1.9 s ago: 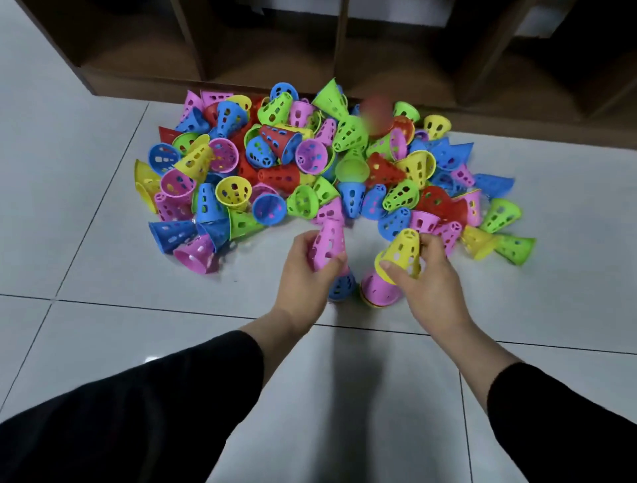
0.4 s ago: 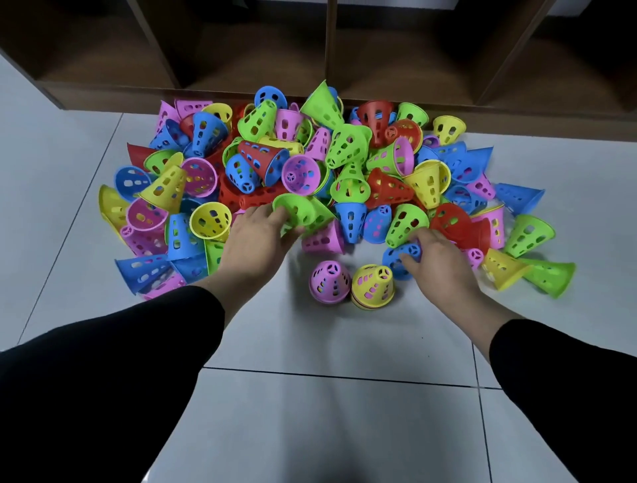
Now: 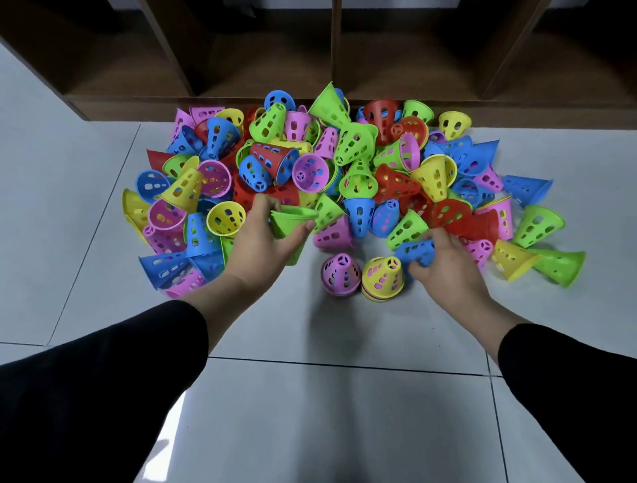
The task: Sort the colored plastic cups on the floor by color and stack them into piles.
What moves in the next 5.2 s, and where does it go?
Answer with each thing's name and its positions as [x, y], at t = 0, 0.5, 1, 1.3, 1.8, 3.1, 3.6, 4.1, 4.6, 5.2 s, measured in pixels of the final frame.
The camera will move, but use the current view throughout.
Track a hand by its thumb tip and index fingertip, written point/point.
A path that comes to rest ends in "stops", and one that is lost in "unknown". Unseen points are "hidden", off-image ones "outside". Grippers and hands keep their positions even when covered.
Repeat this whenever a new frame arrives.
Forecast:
green plastic cup: [292, 224] [345, 271] [348, 274] [341, 272] [341, 272] [341, 272] [341, 272] [341, 272] hidden hidden
blue plastic cup: [415, 253] [386, 271] [385, 278] [385, 278] [385, 278] hidden hidden hidden hidden hidden
green plastic cup: [406, 230] [406, 230] [406, 231] [398, 238] [397, 237] [381, 277] [381, 277] hidden hidden hidden
pink plastic cup: [448, 263] [448, 263] [448, 263] [448, 263] [448, 263] [433, 241] [395, 263] [377, 280] [380, 279] [373, 285]
pink plastic cup: [186, 284] [186, 284] [186, 284] [186, 284] [186, 284] hidden [206, 284] [296, 250] [341, 245] [339, 264]
blue plastic cup: [208, 263] [208, 263] [208, 263] [208, 263] [208, 263] [208, 263] [208, 263] [208, 263] [208, 263] [211, 283]
left hand: [312, 222]/[286, 215] [339, 279]/[348, 244] [350, 268]/[350, 243] [358, 267]/[350, 242] [402, 245]/[390, 215] [226, 284]/[201, 262] [224, 298]/[194, 282] [317, 269]/[299, 241] [343, 264]/[330, 225] [208, 296]/[197, 284]
right hand: [412, 265]/[423, 241] [384, 290]/[390, 254] [415, 231]/[417, 211] [423, 226]/[409, 215] [430, 207]/[426, 203] [428, 261]/[441, 246] [407, 277]/[418, 257] [379, 279]/[395, 264] [385, 285]/[397, 242] [250, 272]/[236, 240]

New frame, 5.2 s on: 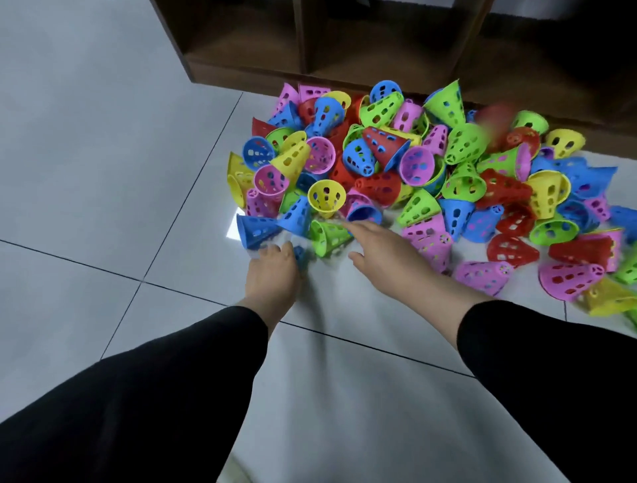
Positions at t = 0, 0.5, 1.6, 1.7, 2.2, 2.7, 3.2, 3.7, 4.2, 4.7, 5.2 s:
blue plastic cup: [298, 255] [296, 271] [455, 212] [453, 225] [429, 253] [429, 253] [429, 253] hidden hidden hidden hidden
green plastic cup: [329, 237] [317, 267] [492, 265] [487, 275] [475, 282] [475, 282] [475, 282] hidden hidden hidden hidden
pink cup with blue cup inside: [361, 209] [361, 209] [361, 209] [361, 209] [375, 208] [401, 200] [441, 189] [446, 245] [443, 252] stops
red plastic cup: [512, 250] [512, 250] [512, 250] [512, 250] [512, 250] [510, 266] [571, 229] [482, 280] [475, 268] stops
pink plastic cup: [569, 279] [569, 279] [569, 279] [569, 279] [569, 279] [569, 279] [569, 279] [569, 279] [568, 276] [525, 287] [534, 243]
pink plastic cup: [426, 229] [426, 229] [426, 229] [426, 229] [426, 229] [426, 229] [426, 229] [426, 229] [426, 229] [429, 235] [423, 212]
left hand: [296, 266]/[287, 253] [300, 278]/[285, 270] [473, 226]/[454, 198] [464, 243]/[454, 215] [384, 210]/[365, 201] [367, 235]/[353, 225] [454, 206]/[434, 168] [454, 261]/[447, 235] [461, 237]/[437, 215] [415, 219]/[449, 220] [428, 212]/[418, 206]
right hand: [353, 250]/[343, 217] [332, 278]/[328, 252] [506, 275]/[535, 256] [496, 279]/[520, 260] [531, 254]/[559, 256] [497, 259]/[512, 249] [572, 232]/[580, 202] [487, 288]/[501, 266] [570, 262]/[597, 243] [542, 293]/[549, 268] [541, 247]/[562, 228]

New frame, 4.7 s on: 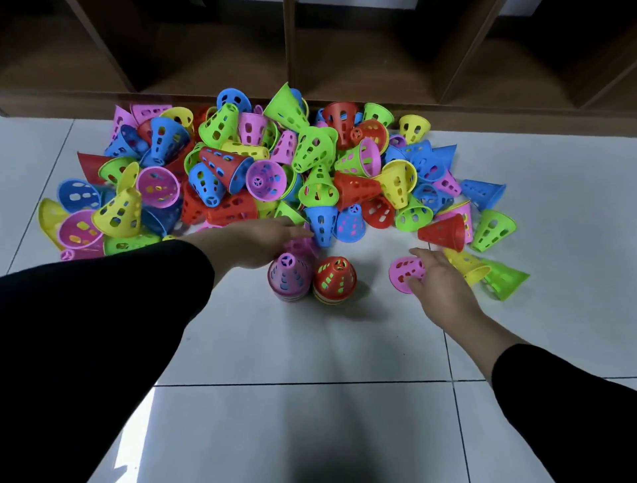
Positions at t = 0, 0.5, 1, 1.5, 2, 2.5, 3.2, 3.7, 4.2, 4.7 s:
pink plastic cup: [406, 273] [387, 238] [335, 277] [333, 280] [333, 280] hidden hidden hidden hidden hidden
pink plastic cup: [302, 246] [283, 226] [261, 258] [296, 278] [298, 277] [290, 274] [290, 274] [290, 274] hidden hidden
red plastic cup: hidden [370, 267] [370, 267] [370, 267] [380, 262] [328, 280] [321, 285] [321, 285] [321, 285] hidden
yellow plastic cup: [161, 254] [161, 254] [161, 254] [161, 254] [161, 254] [169, 258] [157, 259] [178, 238] [345, 270] [338, 280]
blue plastic cup: [138, 272] [138, 272] [138, 272] [138, 272] [138, 272] [141, 275] [144, 278] [135, 248] [294, 259] [290, 274]
left hand: [274, 237]/[311, 229] [278, 230]/[271, 224] [269, 274]/[265, 242] [289, 284]/[304, 238] [307, 284]/[296, 252] [190, 276]/[178, 260] [154, 288]/[136, 281] [161, 264]/[143, 252] [310, 289]/[291, 252] [265, 218]/[261, 195]
right hand: [410, 281]/[413, 254] [383, 246]/[398, 223] [333, 281]/[334, 246] [345, 267]/[355, 234] [381, 259]/[390, 245] [316, 291]/[330, 250] [163, 264]/[178, 250] [164, 263]/[185, 230] [330, 279]/[352, 253] [348, 234]/[360, 211]

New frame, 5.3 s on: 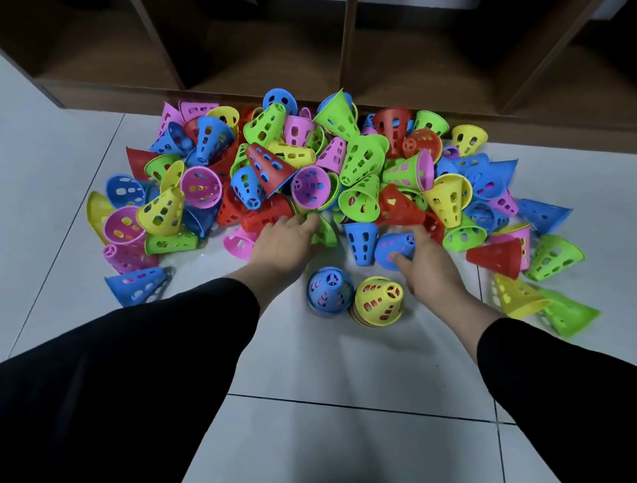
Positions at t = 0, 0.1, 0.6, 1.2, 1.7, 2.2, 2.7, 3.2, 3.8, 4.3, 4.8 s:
green plastic cup: [323, 231] [317, 223] [310, 230] [337, 304] [345, 304] [331, 286] [331, 286] [331, 286] hidden hidden hidden
blue cup with pink cup inside: [394, 250] [401, 245] [423, 261] [378, 305] [382, 294] [383, 303] [383, 303] [383, 303] hidden hidden hidden
red plastic cup: [268, 213] [268, 213] [268, 213] [268, 213] [268, 213] [268, 213] [213, 284] [258, 262] [331, 284] stops
red plastic cup: [400, 207] [400, 207] [400, 207] [400, 207] [400, 207] [400, 207] [411, 260] [440, 222] [382, 302] stops
blue plastic cup: [361, 242] [361, 242] [361, 242] [361, 242] [361, 242] [361, 242] [361, 242] [361, 242] [361, 242] [361, 241] [382, 237]
left hand: [323, 243]/[313, 225] [322, 240]/[305, 229] [331, 256]/[319, 199] [324, 289]/[343, 260] [327, 296]/[344, 272] [293, 301]/[286, 278] [189, 280]/[202, 263] [270, 272]/[251, 254] [336, 298]/[314, 258] [266, 256]/[233, 244] [262, 246]/[242, 231]
right hand: [393, 253]/[402, 232] [400, 248]/[412, 227] [431, 274]/[444, 224] [400, 336]/[395, 283] [409, 337]/[402, 281] [429, 286]/[434, 264] [401, 283]/[417, 247] [434, 236]/[451, 210] [427, 284]/[426, 276] [348, 251]/[368, 244] [379, 254]/[390, 254]

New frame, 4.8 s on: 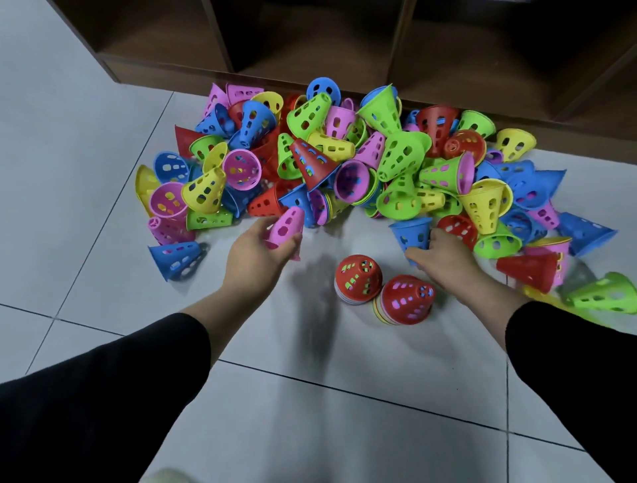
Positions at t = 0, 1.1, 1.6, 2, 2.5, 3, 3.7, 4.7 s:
pink plastic cup: [286, 231] [359, 277] [355, 285] [355, 285] [355, 285] [355, 285] hidden hidden
blue plastic cup: [412, 236] [404, 298] [403, 299] [403, 299] [403, 299] [403, 299] hidden hidden
green plastic cup: [400, 199] [400, 199] [400, 199] [411, 266] [413, 247] [377, 263] [416, 270] [413, 271]
yellow plastic cup: [549, 313] [549, 313] [549, 313] [541, 303] [516, 296] [435, 257] [463, 273] [466, 276]
green plastic cup: [607, 336] [607, 336] [607, 336] [607, 336] [607, 336] [607, 336] [607, 336] [566, 309]
yellow plastic cup: [431, 200] [431, 200] [431, 200] [431, 200] [431, 200] [431, 200] [431, 200] [443, 245]
left hand: [296, 232]/[278, 216] [374, 294]/[365, 261] [404, 229]/[391, 209] [409, 272]/[395, 254] [420, 248]/[404, 230] [394, 265]/[374, 241] [437, 275]/[416, 253] [425, 236]/[445, 234]
right hand: [407, 253]/[419, 253] [402, 310]/[414, 281] [458, 264]/[468, 243] [523, 313]/[551, 286] [511, 293]/[538, 271] [428, 266]/[458, 212] [465, 285]/[489, 254] [544, 325]/[556, 300]

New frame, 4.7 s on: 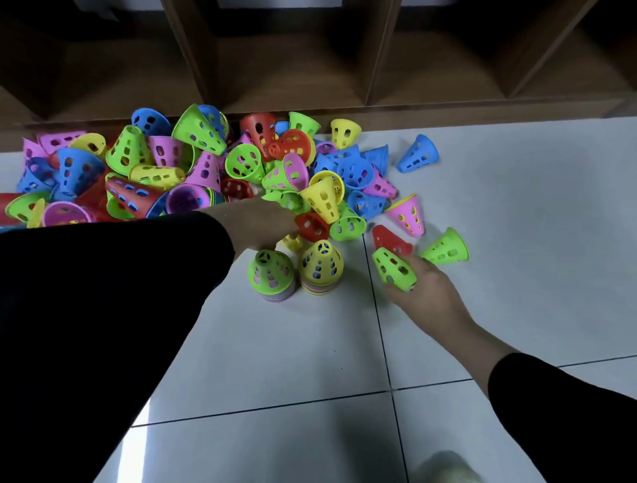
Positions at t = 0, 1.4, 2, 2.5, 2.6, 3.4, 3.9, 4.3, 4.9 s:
green plastic cup: [394, 268] [317, 263] [317, 263] [317, 263] [317, 263] hidden hidden hidden hidden
yellow plastic cup: [292, 241] [268, 270] [268, 270] [268, 270] [268, 270] hidden hidden hidden hidden
red plastic cup: [391, 240] [391, 240] [366, 251] [332, 210] [317, 220] [321, 263] stops
green plastic cup: [260, 200] [260, 200] [298, 221] [227, 204] [231, 213] [275, 277] stops
pink cup with yellow cup inside: [407, 214] [407, 214] [407, 214] [407, 214] [407, 214] [407, 214] [391, 220] [390, 195] [328, 225]
yellow plastic cup: [322, 196] [322, 196] [322, 196] [322, 196] [322, 196] [322, 196] [328, 203] [268, 181] [275, 250]
left hand: [271, 238]/[294, 230] [261, 239]/[261, 218] [291, 232]/[285, 226] [249, 213]/[231, 182] [245, 235]/[236, 179] [310, 201]/[305, 170] [322, 189]/[305, 198] [287, 143]/[265, 163] [277, 272]/[267, 224]
right hand: [385, 286]/[393, 261] [357, 229]/[368, 221] [362, 242]/[383, 237] [320, 220]/[335, 188] [308, 233]/[318, 196] [407, 228]/[420, 186] [386, 234]/[393, 204] [384, 211]/[386, 170] [325, 248]/[303, 199]

